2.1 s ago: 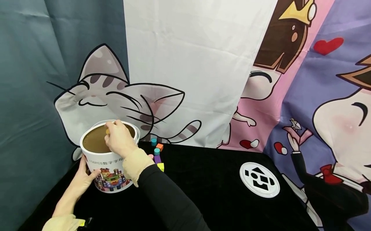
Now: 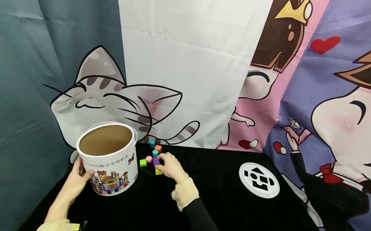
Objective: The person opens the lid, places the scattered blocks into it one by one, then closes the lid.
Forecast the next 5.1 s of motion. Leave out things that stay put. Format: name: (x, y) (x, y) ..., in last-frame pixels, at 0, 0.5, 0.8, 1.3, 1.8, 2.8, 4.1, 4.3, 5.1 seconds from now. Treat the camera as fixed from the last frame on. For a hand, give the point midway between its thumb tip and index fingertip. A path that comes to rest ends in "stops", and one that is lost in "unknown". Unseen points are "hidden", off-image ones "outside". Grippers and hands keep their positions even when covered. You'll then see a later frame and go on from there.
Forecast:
yellow block: (158, 171) (158, 168) (156, 170) (159, 169) (161, 163) (129, 148) (104, 148) hidden hidden
right hand: (155, 165) (154, 172) (154, 173) (156, 170) (158, 164) (125, 148) (100, 146) (98, 143) unknown

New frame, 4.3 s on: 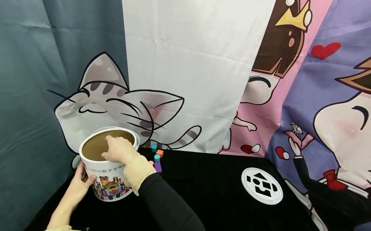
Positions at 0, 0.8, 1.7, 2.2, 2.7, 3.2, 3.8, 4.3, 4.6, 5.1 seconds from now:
purple rectangular block: (158, 167) (158, 167) (158, 167) (156, 164) (159, 164) (169, 160) (164, 140) (132, 132) (122, 138) hidden

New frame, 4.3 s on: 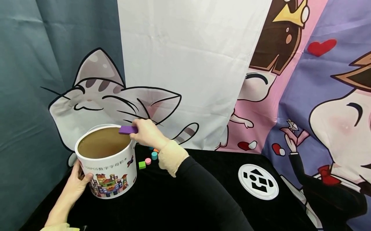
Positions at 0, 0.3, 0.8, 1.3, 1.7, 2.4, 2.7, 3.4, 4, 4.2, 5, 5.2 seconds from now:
purple rectangular block: (128, 130) (118, 136) hidden hidden hidden hidden hidden hidden hidden hidden hidden hidden
green cube: (142, 165) (142, 165) (142, 165) (142, 165) (142, 165) (141, 165) (140, 166) (140, 171) (144, 157) (143, 150) (115, 141) (115, 141)
right hand: (130, 132) (116, 136) (108, 141) (117, 141) (129, 139) (138, 166) (138, 168) (140, 176) (141, 161) (140, 154) (110, 145) (109, 146)

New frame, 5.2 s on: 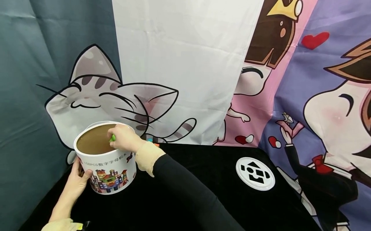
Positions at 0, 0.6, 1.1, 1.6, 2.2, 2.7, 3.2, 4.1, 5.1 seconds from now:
pink cylinder block: (147, 158) (147, 158) (147, 158) (147, 158) (145, 158) hidden hidden (123, 126) hidden
right hand: (108, 143) (96, 141) (108, 133) (140, 140) (144, 159) (145, 163) (147, 156) (122, 126) (105, 137)

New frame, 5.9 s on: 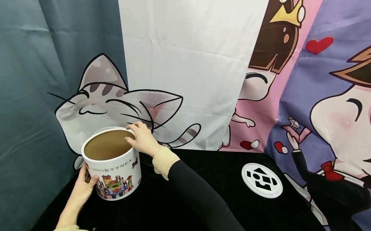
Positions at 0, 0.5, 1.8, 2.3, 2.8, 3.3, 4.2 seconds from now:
teal cylinder block: (158, 156) (158, 156) hidden hidden (156, 139) (123, 137) hidden
right hand: (124, 133) (153, 143) (159, 165) (162, 161) (152, 142) (120, 140) (98, 149)

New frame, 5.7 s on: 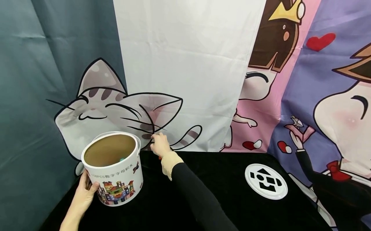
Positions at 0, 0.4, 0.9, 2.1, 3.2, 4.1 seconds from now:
orange cube: (160, 158) hidden hidden (158, 144) (110, 143) hidden
right hand: (150, 142) (154, 158) (157, 161) (158, 148) (109, 146) (104, 150)

